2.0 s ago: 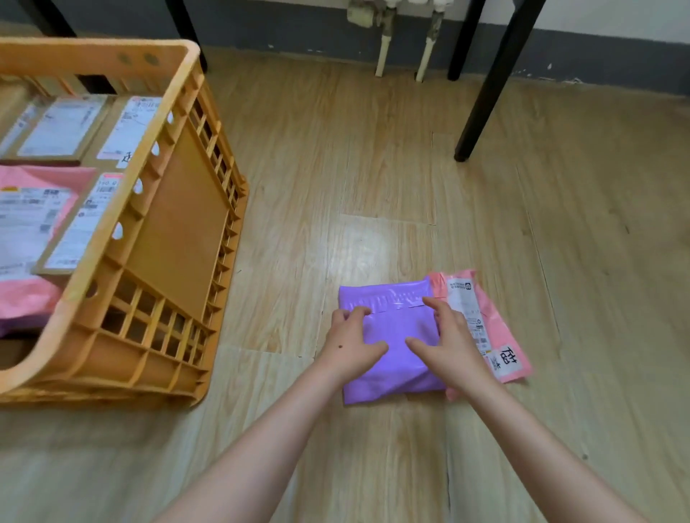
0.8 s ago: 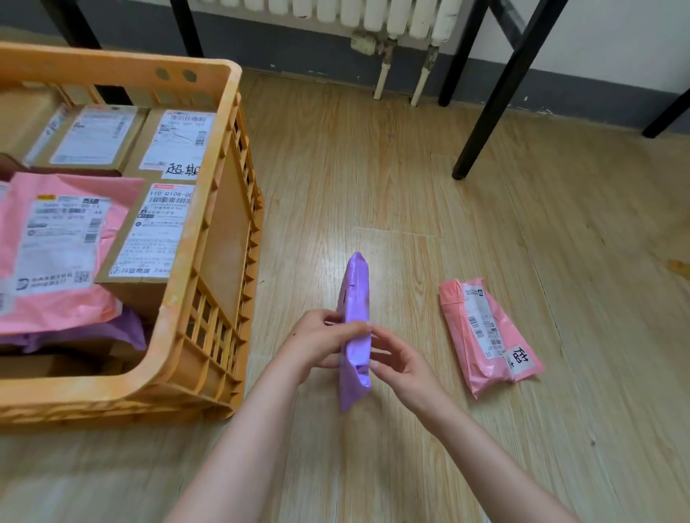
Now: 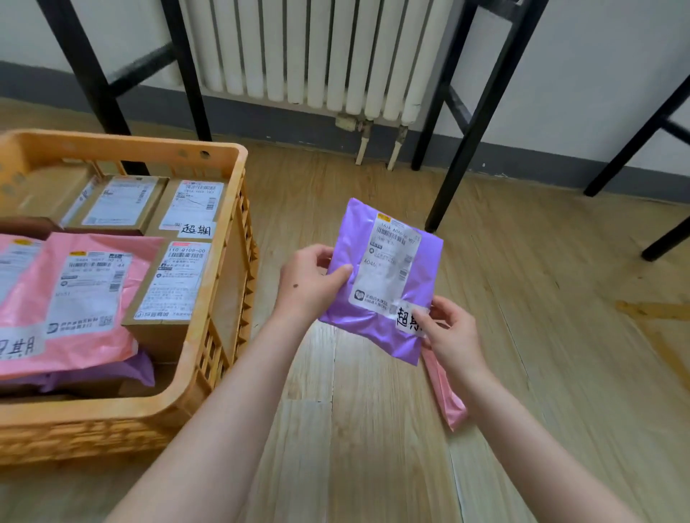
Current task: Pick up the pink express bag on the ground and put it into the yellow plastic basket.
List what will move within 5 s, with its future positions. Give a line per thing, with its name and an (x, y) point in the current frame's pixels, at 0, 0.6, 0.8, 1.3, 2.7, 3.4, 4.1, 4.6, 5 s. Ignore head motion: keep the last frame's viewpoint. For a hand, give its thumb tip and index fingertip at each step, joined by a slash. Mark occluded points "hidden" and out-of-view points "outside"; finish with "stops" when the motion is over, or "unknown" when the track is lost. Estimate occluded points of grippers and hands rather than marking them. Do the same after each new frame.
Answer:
purple express bag: (383, 278) (240, 197) (172, 179) (63, 194) (49, 202) stops
small pink express bag: (444, 388) (444, 388) (444, 388) (444, 388) (444, 388) (444, 388) (461, 370) (454, 373) (449, 368)
left hand: (347, 265)/(344, 257) (204, 203)/(197, 180) (156, 215)/(144, 185) (48, 219)/(35, 202) (213, 176)/(209, 176) (457, 293)/(442, 298) (447, 375)/(427, 359) (446, 375)/(411, 370) (452, 370)/(424, 377)
right hand: (410, 310)/(408, 304) (286, 211)/(291, 218) (229, 187)/(238, 168) (119, 232)/(134, 213) (248, 197)/(247, 197) (453, 308)/(444, 297) (473, 393)/(502, 364) (466, 381)/(470, 374) (479, 381)/(469, 376)

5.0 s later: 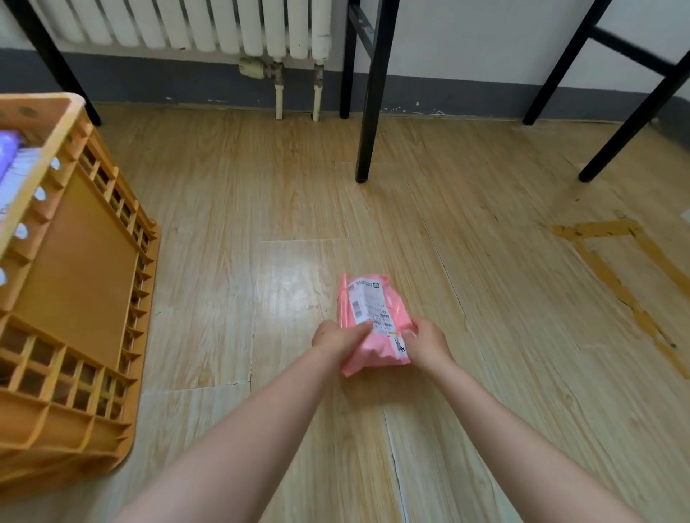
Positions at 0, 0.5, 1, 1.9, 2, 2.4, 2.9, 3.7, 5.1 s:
purple express bag: (6, 151) (6, 151) (6, 151) (6, 151) (6, 151) (6, 151) (6, 151) (6, 151) outside
small pink express bag: (374, 322) (261, 179) outside outside outside outside outside outside outside
left hand: (376, 324)/(352, 337) (224, 196)/(224, 197) outside outside outside outside outside outside outside
right hand: (409, 331)/(401, 327) (275, 193)/(272, 198) outside outside outside outside outside outside outside

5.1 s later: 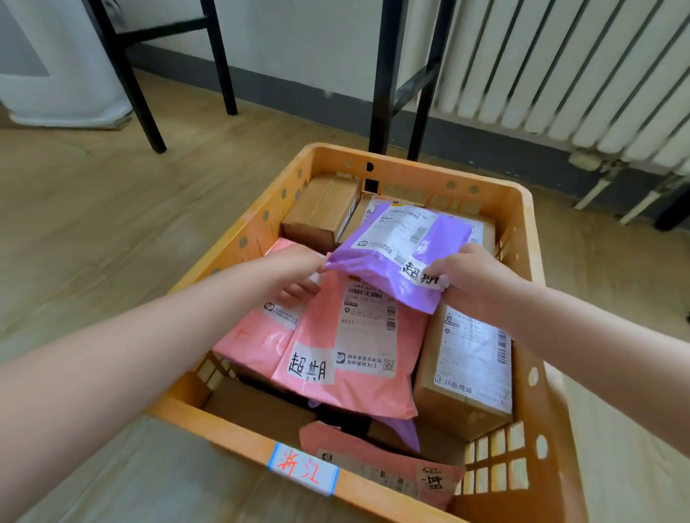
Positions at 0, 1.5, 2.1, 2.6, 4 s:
purple express bag: (401, 252) (360, 331) (356, 317) (361, 293) (361, 293)
left hand: (322, 272)/(322, 282) (356, 347)/(385, 293) (358, 300)/(343, 250) (345, 291)/(338, 254) (364, 281)/(344, 231)
right hand: (425, 270)/(425, 259) (345, 395)/(371, 301) (331, 356)/(376, 266) (341, 332)/(378, 297) (421, 313)/(463, 291)

